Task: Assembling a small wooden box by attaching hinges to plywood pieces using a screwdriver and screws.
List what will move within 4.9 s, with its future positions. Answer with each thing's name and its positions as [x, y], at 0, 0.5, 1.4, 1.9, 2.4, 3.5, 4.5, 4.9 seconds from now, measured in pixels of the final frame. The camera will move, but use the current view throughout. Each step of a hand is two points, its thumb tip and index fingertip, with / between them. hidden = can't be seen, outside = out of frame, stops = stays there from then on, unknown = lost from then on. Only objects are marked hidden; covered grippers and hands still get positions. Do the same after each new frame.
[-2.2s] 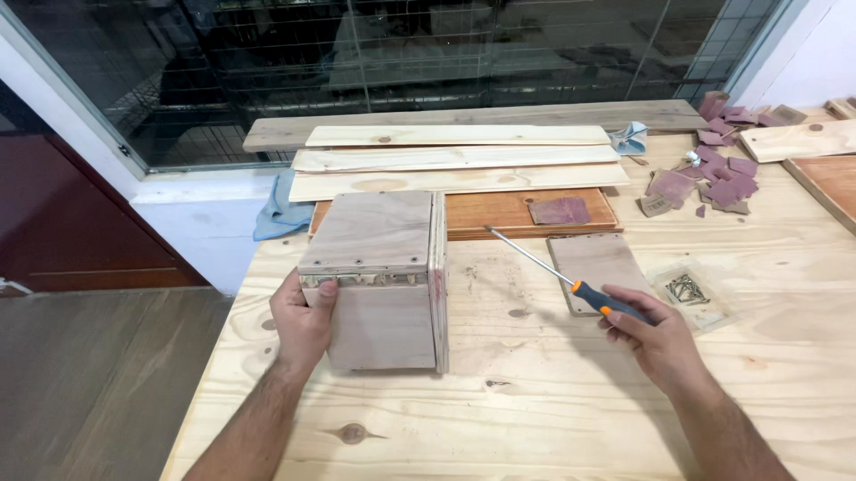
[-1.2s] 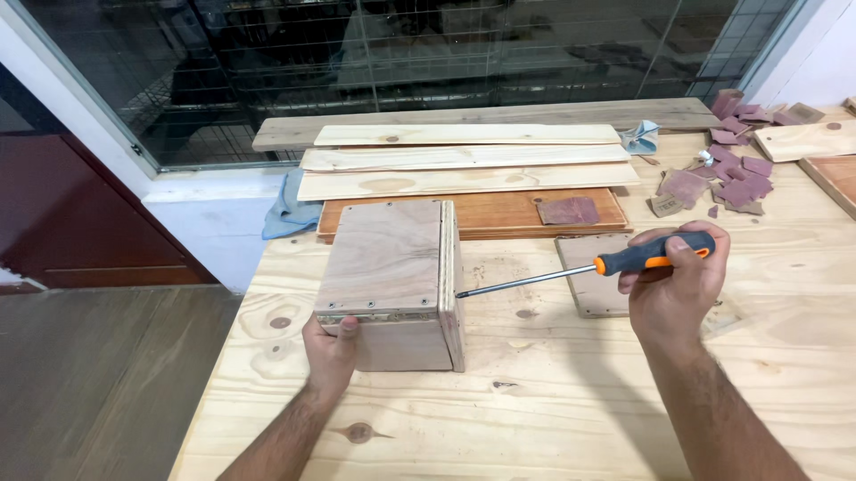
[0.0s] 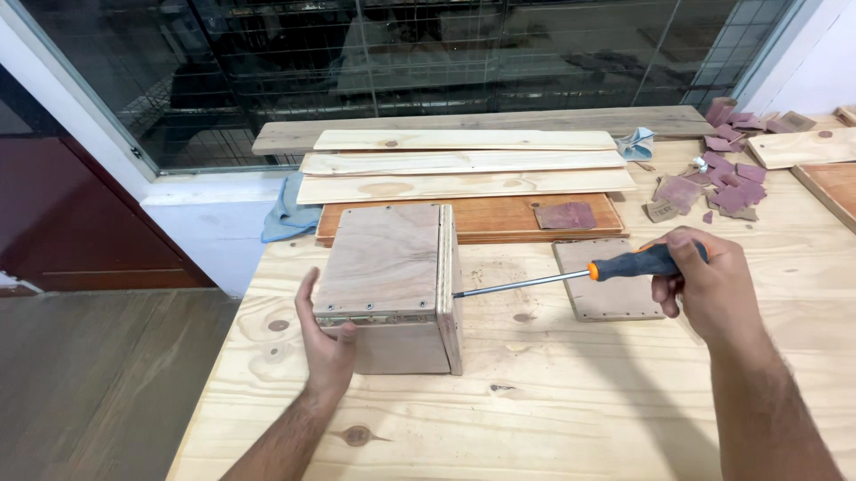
gray and orange screwdriver: [590, 273] [593, 274] [593, 276] [598, 274] [595, 272] [606, 274] [604, 271] [604, 247]
small metal screw: hidden hidden hidden [455, 299] [454, 299] [458, 298] [458, 298] [461, 259]
left hand: [348, 330]/[323, 281] [367, 321]/[332, 273] stops
right hand: [677, 228]/[649, 254] [663, 272]/[662, 247] [689, 239]/[653, 249] [685, 270]/[675, 252] [691, 268]/[661, 229] [687, 279]/[687, 243] [694, 248]/[669, 226] [681, 229]/[688, 227]

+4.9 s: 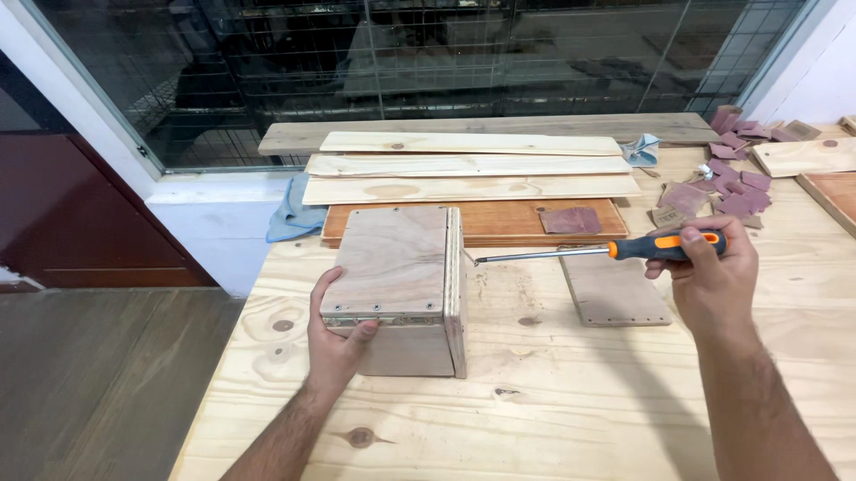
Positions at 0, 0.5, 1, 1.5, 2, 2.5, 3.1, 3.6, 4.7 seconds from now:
gray and orange screwdriver: [610, 250] [594, 247] [591, 248] [590, 250] [589, 250] [585, 255] [587, 260] stops
small metal screw: [471, 258] [475, 356] stops
right hand: [687, 232]/[694, 230] [672, 230]/[680, 231] [666, 232]/[671, 232] [666, 233]/[671, 235] [666, 235]/[672, 236] [661, 233]/[645, 256] [638, 255]/[631, 259] [621, 275]/[634, 298] [626, 276]/[631, 298]

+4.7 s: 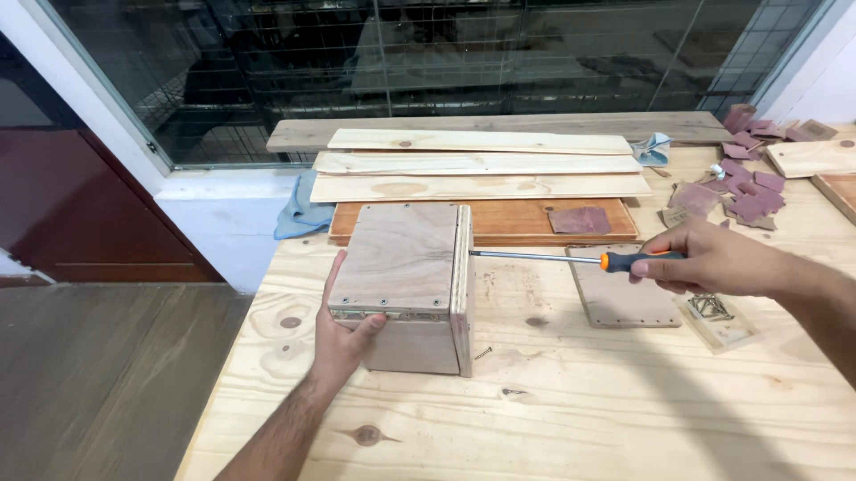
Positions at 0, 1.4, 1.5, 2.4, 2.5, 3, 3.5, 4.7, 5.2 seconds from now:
right hand: [639, 273]/[644, 295] [637, 276]/[646, 250] [639, 280]/[640, 307] [636, 282]/[663, 253] [643, 277]/[651, 243] [651, 244]/[672, 292] [658, 248]/[686, 301] [690, 246]/[661, 269] [694, 259]/[676, 257]

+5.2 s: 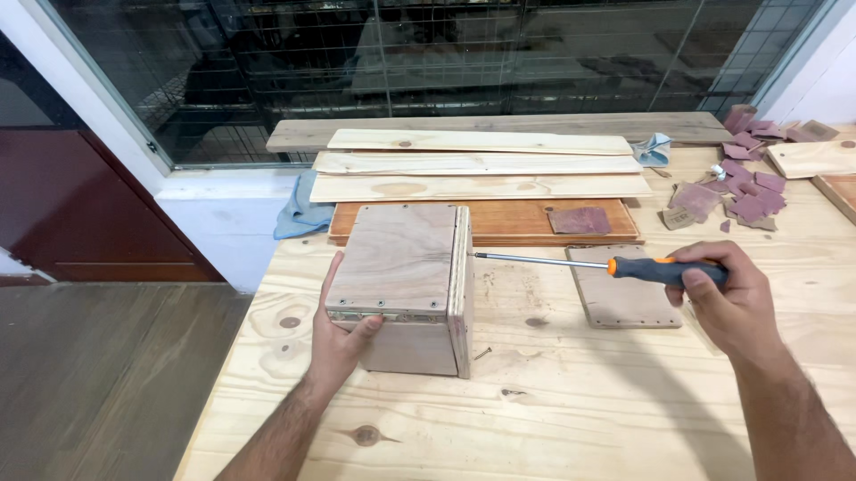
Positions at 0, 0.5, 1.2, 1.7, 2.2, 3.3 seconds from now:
gray and orange screwdriver: [609, 267] [612, 256] [614, 259] stops
right hand: [692, 262]/[673, 260] [685, 277]/[699, 250] [684, 272]/[697, 254] [697, 269]/[694, 231] [699, 247]/[683, 252] [694, 283]/[704, 234]

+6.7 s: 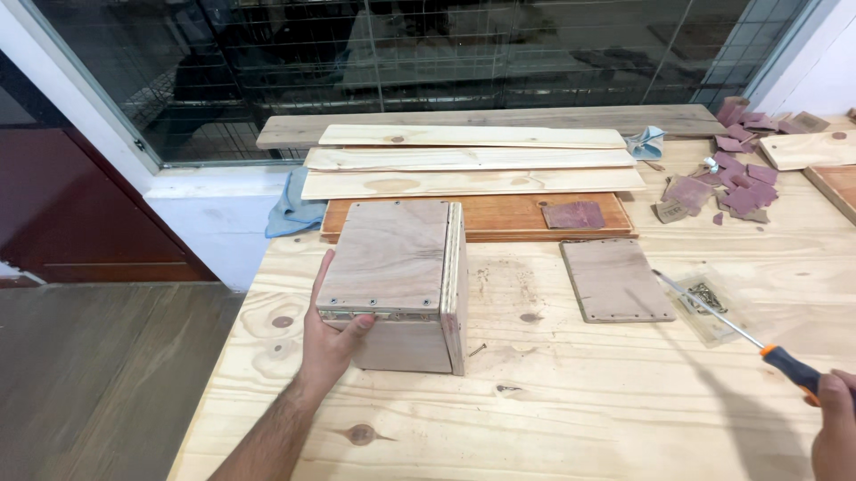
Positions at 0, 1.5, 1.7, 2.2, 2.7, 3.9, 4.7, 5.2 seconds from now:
gray and orange screwdriver: [765, 350] [540, 342] [540, 342] [567, 305] [599, 222] [603, 223] [599, 227] [596, 228]
right hand: [820, 364]/[814, 361] [699, 290]/[707, 294] [660, 311]/[672, 330] [610, 330]/[614, 318] [703, 199]/[701, 200] [697, 209]/[699, 208] stops

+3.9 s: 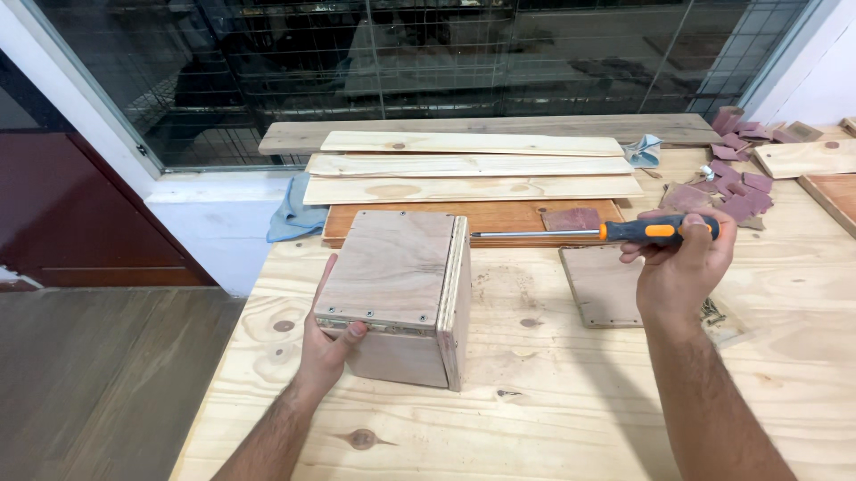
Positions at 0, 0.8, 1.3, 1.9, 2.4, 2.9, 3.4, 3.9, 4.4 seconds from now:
gray and orange screwdriver: [601, 231] [596, 235] [593, 237] [582, 233] [584, 231] [588, 227] stops
right hand: [692, 218]/[694, 218] [689, 225]/[693, 220] [690, 224]/[694, 220] [651, 244]/[658, 226] [674, 213]/[661, 213] [664, 240]/[667, 204] [664, 226]/[672, 208] [675, 216]/[661, 209] [668, 245]/[668, 207]

